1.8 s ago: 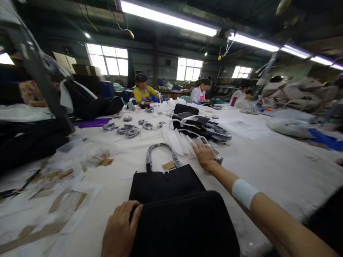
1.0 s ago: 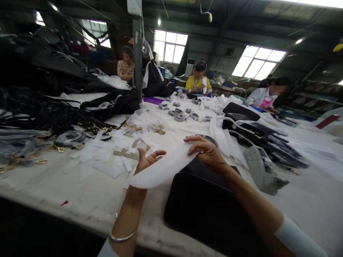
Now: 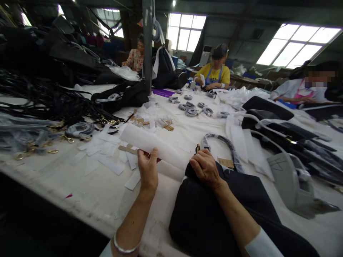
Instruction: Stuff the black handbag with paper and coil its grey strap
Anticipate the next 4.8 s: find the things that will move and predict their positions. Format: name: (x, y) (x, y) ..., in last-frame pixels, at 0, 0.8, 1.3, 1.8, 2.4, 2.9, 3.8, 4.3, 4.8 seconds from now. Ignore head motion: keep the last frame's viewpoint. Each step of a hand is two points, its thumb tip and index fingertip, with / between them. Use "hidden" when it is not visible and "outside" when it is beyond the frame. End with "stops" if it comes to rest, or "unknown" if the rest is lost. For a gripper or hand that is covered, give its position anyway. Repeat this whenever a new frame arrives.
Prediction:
black handbag: (225, 211) (238, 214) (236, 213) (237, 213) (234, 210) (233, 213) (233, 210) (230, 207) (227, 208)
white curved padding sheet: (154, 150) (191, 136) (197, 142) (197, 147) (198, 149) (197, 149) (196, 149) (191, 146) (189, 154)
left hand: (157, 149)/(151, 148) (197, 152)/(192, 150) (192, 168)/(192, 168) (191, 176)/(186, 174) (193, 168)/(189, 171) unknown
right hand: (190, 160)/(192, 167) (200, 160)/(200, 167) (201, 155)/(202, 165) (203, 151)/(201, 160) (205, 145)/(203, 156) (202, 146)/(202, 154) (206, 143)/(206, 153) (190, 158)/(192, 160) (194, 186)/(198, 187)

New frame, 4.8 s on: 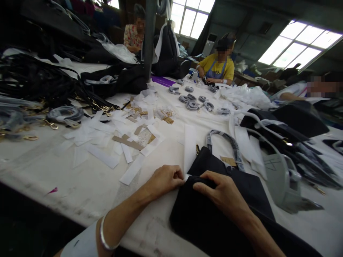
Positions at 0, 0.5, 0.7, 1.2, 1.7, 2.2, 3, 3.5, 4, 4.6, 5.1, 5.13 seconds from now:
black handbag: (228, 207) (240, 220) (243, 222) (243, 221) (248, 221) (246, 222) (238, 213) (243, 213) (240, 214) (245, 210) (252, 221) (254, 221)
white curved padding sheet: (190, 150) (192, 155) (194, 155) (188, 152) (188, 152) (187, 154) (192, 145) (200, 143) (206, 154) (205, 157) (201, 160) (201, 161)
left hand: (183, 182)/(182, 181) (191, 189)/(189, 178) (193, 195)/(192, 167) (191, 173)/(188, 177) (184, 193)/(185, 194) (183, 200)/(187, 202) (187, 179)/(185, 179) (205, 163)/(205, 158) (197, 176)/(195, 177) (194, 184)/(194, 182) (192, 179)/(197, 181) (191, 180)/(198, 182)
right hand: (196, 184)/(200, 185) (230, 180)/(242, 202) (229, 180)/(242, 203) (213, 189)/(223, 203) (207, 170)/(199, 165) (196, 167)/(195, 160) (202, 157)/(204, 159) (217, 162)/(212, 161) (217, 161)/(212, 161) (214, 160)/(210, 160) (214, 176)/(211, 164) (214, 185)/(210, 171)

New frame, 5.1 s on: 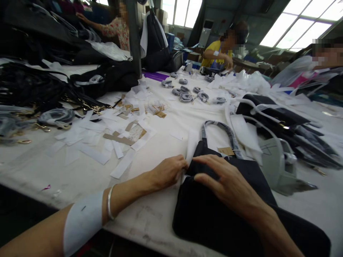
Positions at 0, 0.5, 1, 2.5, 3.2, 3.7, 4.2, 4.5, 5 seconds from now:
black handbag: (233, 203) (234, 211) (235, 209) (232, 199) (235, 200) (233, 206) (231, 216) (232, 213) (235, 209)
white curved padding sheet: (191, 151) (191, 156) (190, 157) (192, 151) (196, 155) (192, 161) (187, 167) (184, 174) (183, 169)
left hand: (180, 171)/(187, 172) (186, 203)/(188, 180) (184, 203)/(184, 199) (177, 186)/(184, 195) (186, 193)/(198, 196) unknown
right hand: (198, 173)/(194, 159) (214, 198)/(215, 180) (211, 177)/(217, 191) (210, 160)/(207, 168) (214, 154)/(208, 163) (189, 151)/(193, 152) (188, 137)/(193, 145) (186, 140)/(192, 149) (189, 150)/(197, 155)

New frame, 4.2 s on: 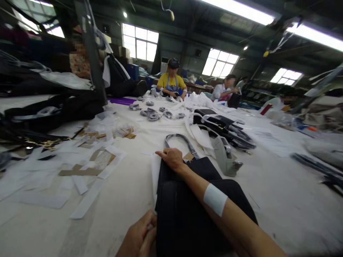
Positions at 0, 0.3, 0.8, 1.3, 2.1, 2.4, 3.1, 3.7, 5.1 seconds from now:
black handbag: (196, 207) (200, 206) (198, 200) (198, 193) (200, 189) (187, 190) (175, 189) (183, 190) (182, 187)
white curved padding sheet: (155, 178) (153, 185) (155, 183) (160, 172) (165, 156) (153, 149) (145, 155) hidden hidden
left hand: (157, 223)/(156, 236) (157, 249)/(151, 252) (154, 174)/(151, 179) (164, 160)/(162, 163) (170, 155)/(167, 154) (158, 149)/(153, 146) (152, 159)/(146, 150) (159, 178)/(151, 179) (164, 167)/(163, 159)
right hand: (156, 152)/(163, 158) (155, 154)/(162, 162) (158, 163)/(166, 166) (167, 155)/(168, 158) (172, 148)/(172, 152) (160, 146)/(159, 143) (168, 149)/(166, 142) (213, 179)/(211, 178) (173, 193)/(170, 174)

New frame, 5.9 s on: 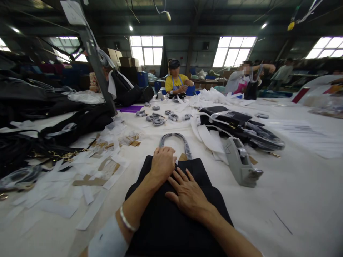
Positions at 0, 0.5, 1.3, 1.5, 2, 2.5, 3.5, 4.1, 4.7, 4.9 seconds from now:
black handbag: (176, 207) (174, 206) (172, 203) (171, 204) (172, 200) (172, 203) (171, 200) (169, 201) stops
left hand: (175, 157)/(176, 153) (182, 161)/(180, 162) (181, 159)/(180, 161) (182, 159)/(180, 161) (182, 159)/(180, 160) (182, 160)/(181, 160) (182, 159)/(179, 160) (193, 172)/(186, 162) (183, 165)/(183, 158) (176, 158)/(176, 151)
right hand: (166, 194)/(166, 176) (210, 171)/(206, 171) (241, 234)/(237, 238) (240, 241)/(239, 237) (251, 254)/(238, 235) (222, 220)/(225, 230) (217, 202)/(218, 201) (217, 208)/(220, 208) (179, 182)/(182, 166) (179, 182)/(182, 167)

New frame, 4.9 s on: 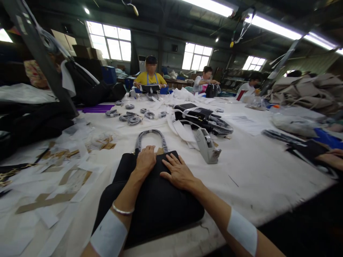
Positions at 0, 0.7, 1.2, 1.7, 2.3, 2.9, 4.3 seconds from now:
black handbag: (151, 194) (159, 197) (156, 195) (162, 206) (168, 211) (159, 195) (152, 166)
left hand: (156, 153)/(155, 146) (155, 178)/(144, 185) (126, 186)/(115, 173) (125, 199)/(120, 193) (128, 201)/(122, 200) (147, 180)/(149, 167) (132, 123)/(133, 122)
right hand: (160, 173)/(162, 160) (163, 178)/(164, 173) (164, 178)/(164, 172) (189, 178)/(186, 176) (191, 182)/(197, 189) (130, 157)/(133, 154) (126, 169)/(128, 171)

